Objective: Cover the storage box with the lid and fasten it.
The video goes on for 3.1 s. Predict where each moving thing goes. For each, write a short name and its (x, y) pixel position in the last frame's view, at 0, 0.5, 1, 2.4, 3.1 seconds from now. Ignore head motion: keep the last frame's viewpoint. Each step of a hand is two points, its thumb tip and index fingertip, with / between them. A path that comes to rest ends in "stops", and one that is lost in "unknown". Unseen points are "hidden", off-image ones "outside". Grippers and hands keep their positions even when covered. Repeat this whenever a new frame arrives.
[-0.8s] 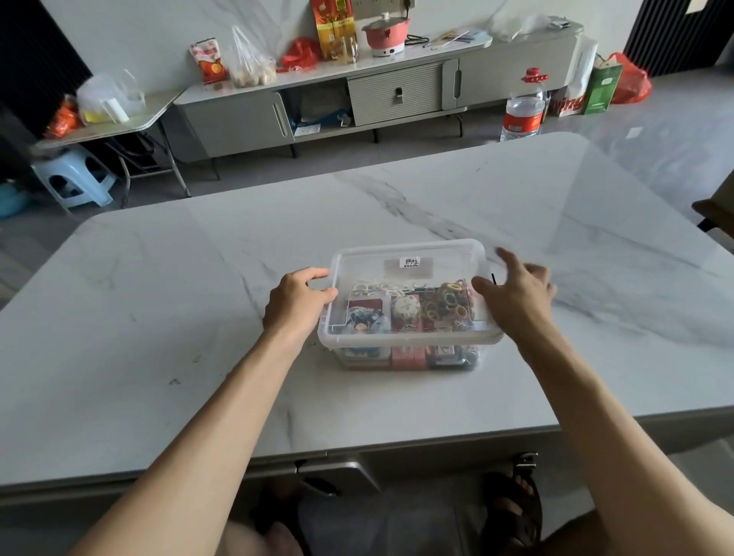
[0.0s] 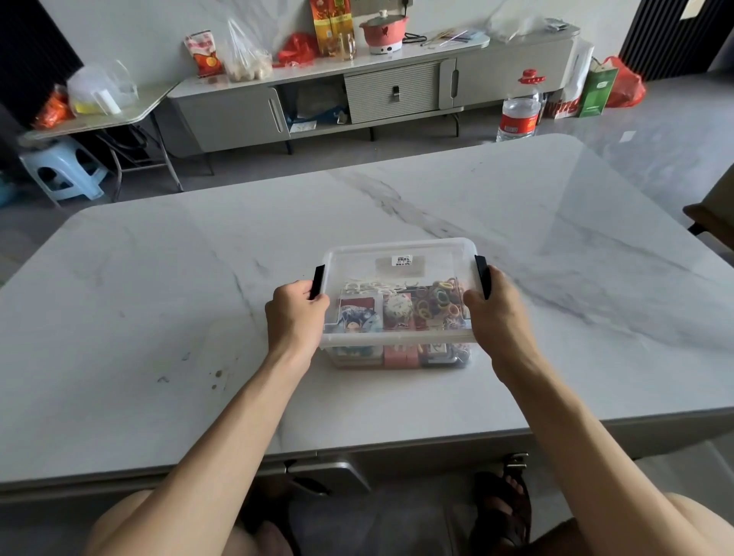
clear plastic storage box with lid and black latches: (399, 305) (400, 305) (394, 276) (549, 109) (572, 46)
left hand: (313, 301)/(306, 312) (316, 290)/(312, 306) (330, 263)/(323, 253) (500, 119)/(501, 113) (499, 54)/(500, 65)
right hand: (471, 295)/(464, 279) (476, 294)/(471, 265) (466, 262)/(468, 233) (602, 108)/(599, 121) (559, 64)/(552, 76)

